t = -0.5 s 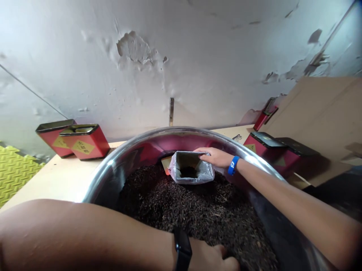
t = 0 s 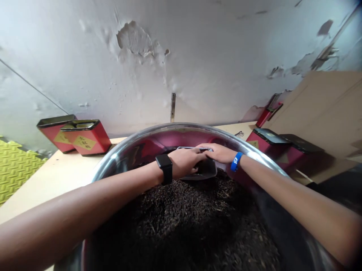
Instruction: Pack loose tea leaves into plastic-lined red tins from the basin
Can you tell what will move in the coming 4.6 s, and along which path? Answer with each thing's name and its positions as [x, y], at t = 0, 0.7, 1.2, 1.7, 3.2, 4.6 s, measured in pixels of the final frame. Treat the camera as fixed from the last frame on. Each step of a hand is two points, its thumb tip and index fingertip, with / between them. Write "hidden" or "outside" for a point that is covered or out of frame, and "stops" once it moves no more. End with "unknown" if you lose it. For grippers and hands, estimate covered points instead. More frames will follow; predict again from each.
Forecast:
plastic-lined red tin: [203, 169] [193, 162] [193, 163] [193, 162] [193, 163] [201, 172]
left hand: [201, 169]/[204, 165] outside/[240, 234] outside/[238, 250] [282, 244]/[280, 234] [228, 252]/[213, 208] [213, 167]/[214, 159]

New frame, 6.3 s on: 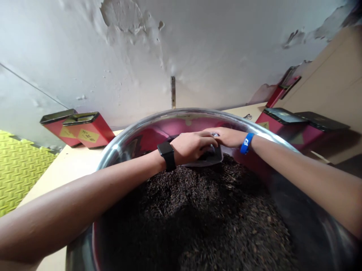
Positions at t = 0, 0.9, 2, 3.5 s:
plastic-lined red tin: hidden [197, 151] [197, 150] [209, 155]
left hand: [211, 150]/[218, 150] [219, 202]/[218, 179] [225, 237]/[218, 207] [205, 155]/[211, 140]

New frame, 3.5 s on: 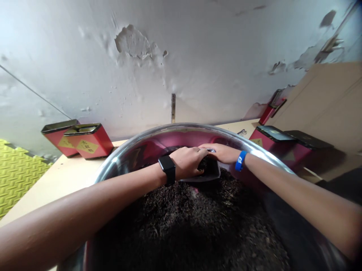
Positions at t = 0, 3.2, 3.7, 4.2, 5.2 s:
plastic-lined red tin: [206, 170] [196, 160] stops
left hand: [203, 170]/[209, 155] [184, 150]/[188, 150] stops

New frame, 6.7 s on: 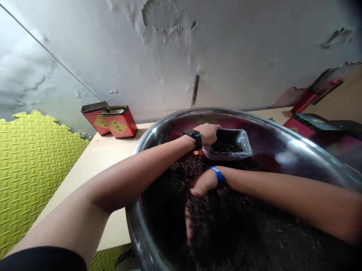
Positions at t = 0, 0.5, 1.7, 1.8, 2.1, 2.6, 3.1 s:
plastic-lined red tin: [226, 145] [228, 145] [226, 145] [227, 145] [232, 138] [226, 147] [226, 147]
right hand: [179, 200]/[175, 201] [202, 188]/[197, 186] [198, 252]/[199, 229] [197, 236]/[200, 219] [209, 171]/[207, 166] [232, 120]/[226, 121] [233, 137]/[220, 141]

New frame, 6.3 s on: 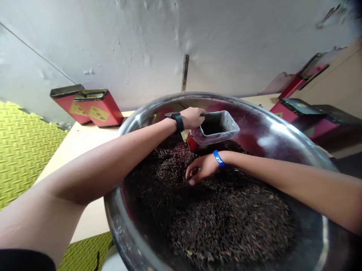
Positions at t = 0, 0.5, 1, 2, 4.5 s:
plastic-lined red tin: [213, 129] [213, 129] [205, 136] [213, 129] [214, 131]
right hand: [189, 186]/[188, 180] [188, 214]/[186, 199] [208, 128]/[208, 123] [193, 166]/[201, 159] [167, 193]/[167, 192]

